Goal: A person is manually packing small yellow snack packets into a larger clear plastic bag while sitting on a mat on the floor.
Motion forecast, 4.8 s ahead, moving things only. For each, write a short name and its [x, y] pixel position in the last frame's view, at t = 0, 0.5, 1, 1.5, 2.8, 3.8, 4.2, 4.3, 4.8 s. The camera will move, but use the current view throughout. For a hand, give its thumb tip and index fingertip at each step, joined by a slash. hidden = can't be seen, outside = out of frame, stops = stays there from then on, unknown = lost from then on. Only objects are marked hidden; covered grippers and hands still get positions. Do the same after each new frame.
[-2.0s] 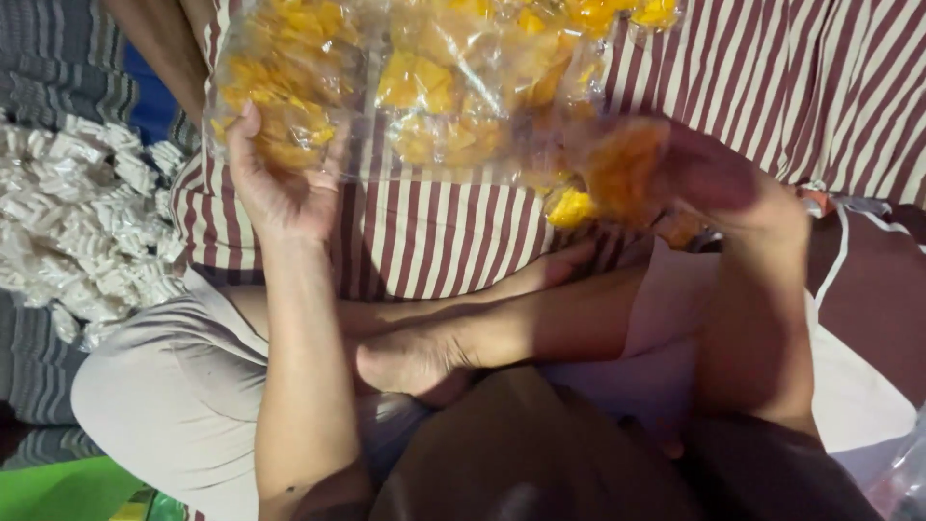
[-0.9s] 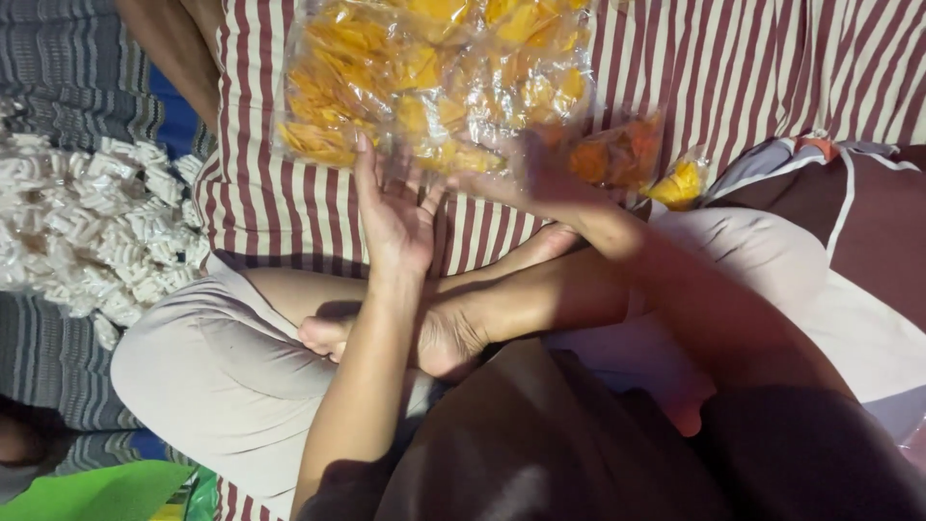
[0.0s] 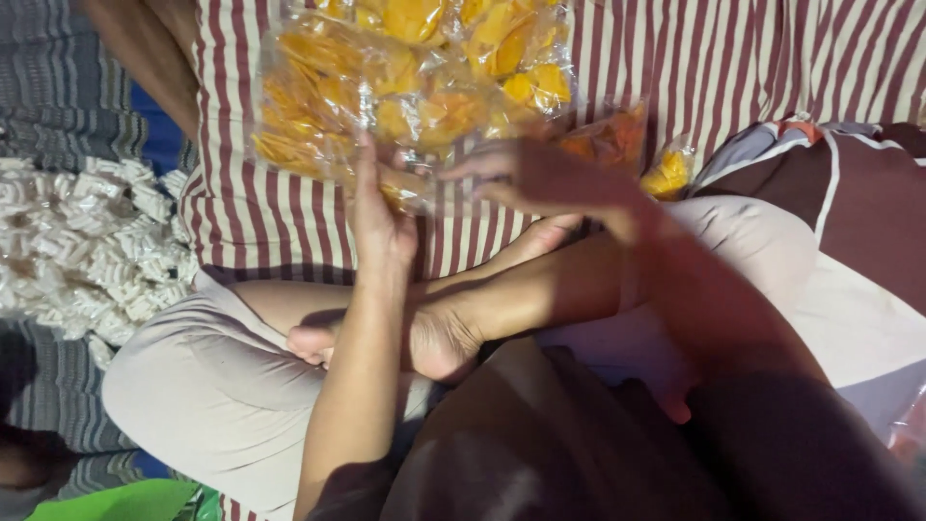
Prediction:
large clear plastic bag: [391, 116] [382, 105] [370, 114] [375, 120] [387, 117] [368, 118] stops
yellow snack packet: [582, 146] [561, 163] [536, 171] [406, 155] hidden hidden hidden hidden hidden
yellow snack packet: [624, 136] [624, 136] [624, 136] [624, 136] [616, 144] [437, 121] hidden hidden hidden
left hand: [358, 129]/[370, 143] [357, 121]/[366, 108] [351, 123]/[362, 125] [353, 120]/[355, 146] [385, 141]/[359, 160] [373, 133]/[347, 161] [378, 142]/[343, 176] [378, 142]/[347, 167] [376, 143]/[344, 177]
right hand: [478, 196]/[454, 178] [576, 171]/[567, 136] [560, 157]/[550, 142] [434, 186]/[416, 132] [631, 138]/[618, 103] [463, 152]/[490, 154] [448, 156]/[414, 121] [449, 161]/[410, 120] [541, 137]/[534, 53]

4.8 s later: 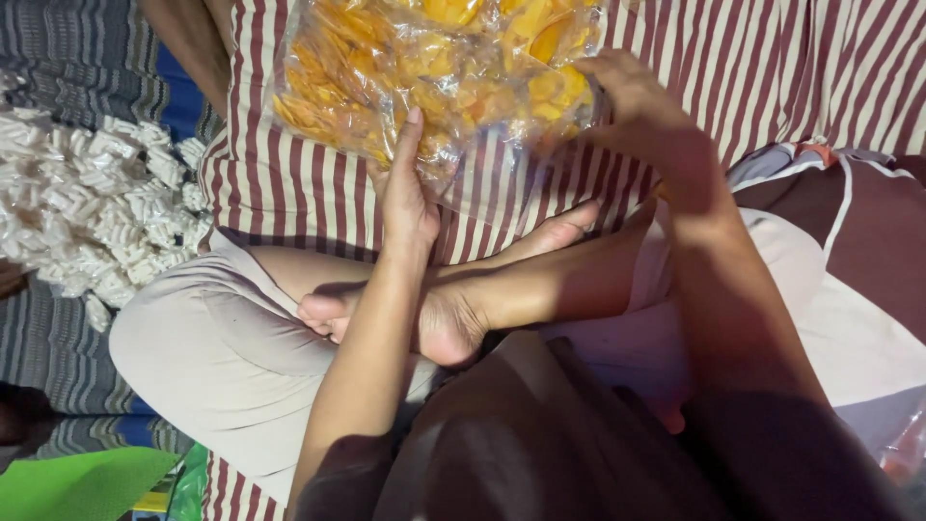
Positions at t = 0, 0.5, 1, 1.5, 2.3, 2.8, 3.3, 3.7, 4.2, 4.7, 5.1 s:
yellow snack packet: hidden [635, 81] [531, 116] [452, 101] hidden hidden hidden hidden hidden hidden hidden
yellow snack packet: hidden hidden hidden hidden [572, 70] [572, 70] [549, 67] [621, 109] [531, 126] [500, 99] [491, 91]
left hand: [417, 125]/[373, 158] [415, 125]/[381, 141] [413, 127]/[372, 161] [412, 125]/[373, 150] [416, 127]/[371, 160] [418, 127]/[378, 152] [419, 125]/[373, 158] [410, 123]/[408, 114] [412, 123]/[418, 110] [420, 101]/[379, 136] [418, 120]/[378, 142]
right hand: [574, 142]/[578, 59] [664, 105]/[679, 89] [556, 132]/[577, 157] [488, 137]/[473, 82] [572, 108]/[591, 43] [546, 94]/outside [558, 82]/[579, 45] [648, 141]/[636, 78] [538, 158]/[543, 115] [535, 139]/[530, 91] [518, 106]/[507, 72]

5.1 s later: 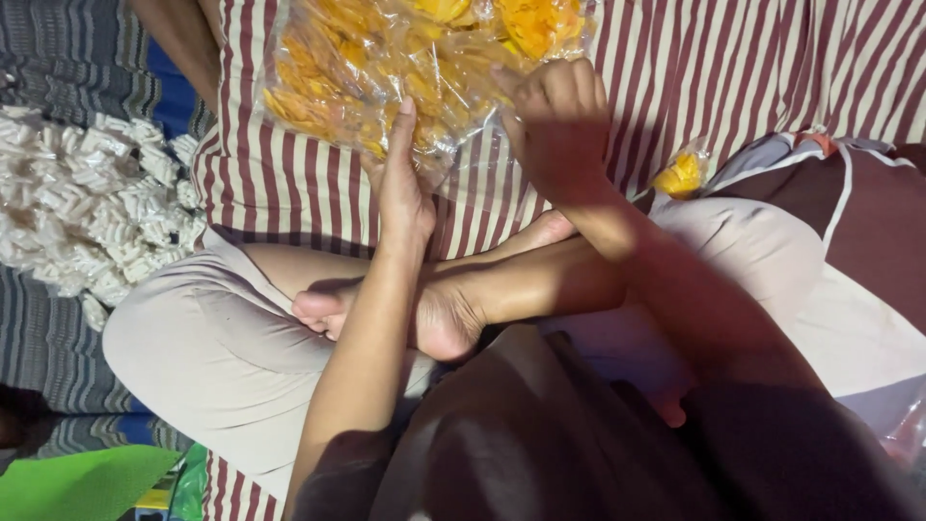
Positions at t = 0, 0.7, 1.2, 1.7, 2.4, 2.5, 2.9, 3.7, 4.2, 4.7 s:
large clear plastic bag: [405, 91] [408, 95] [418, 97] [423, 99] [428, 106] [422, 104] [417, 106] [418, 106] [414, 104] [415, 96]
yellow snack packet: [680, 172] [680, 172] [680, 172] [680, 172] [683, 175] [674, 175] [628, 165] [518, 144] [508, 132] [498, 131]
left hand: [408, 117]/[370, 139] [414, 119]/[374, 141] [420, 123]/[387, 146] [426, 126]/[387, 150] [390, 133]/[403, 119] [389, 132]/[407, 117] [387, 123]/[407, 108] [392, 121]/[407, 110] [391, 116]/[407, 105] [412, 139]/[403, 116]
right hand: [510, 99]/[497, 64] [522, 84]/[508, 77] [501, 112]/[497, 83] [506, 118]/[532, 112] [673, 175]/[671, 150] [663, 179]/[662, 160] [659, 141]/[650, 132] [558, 175]/[551, 149] [536, 144]/[539, 115] [509, 162]/[507, 111]

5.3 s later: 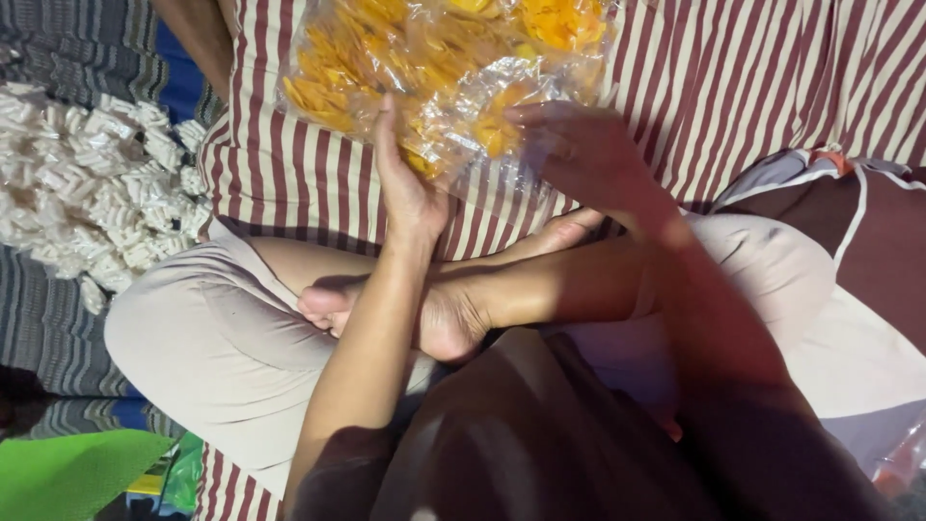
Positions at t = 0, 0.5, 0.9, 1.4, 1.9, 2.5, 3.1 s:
yellow snack packet: [496, 127] [490, 176] [497, 166] [494, 176] [504, 156] [512, 145] [503, 135]
left hand: [387, 115]/[401, 93] [408, 113]/[417, 115] [413, 108]/[421, 118] [414, 113]/[417, 121] [414, 123]/[425, 116] stops
right hand: [531, 157]/[517, 125] [511, 190]/[481, 175] [512, 172]/[480, 115] [511, 197]/[469, 164] [536, 148]/[487, 106] [538, 130]/[519, 111] [526, 137]/[514, 99]

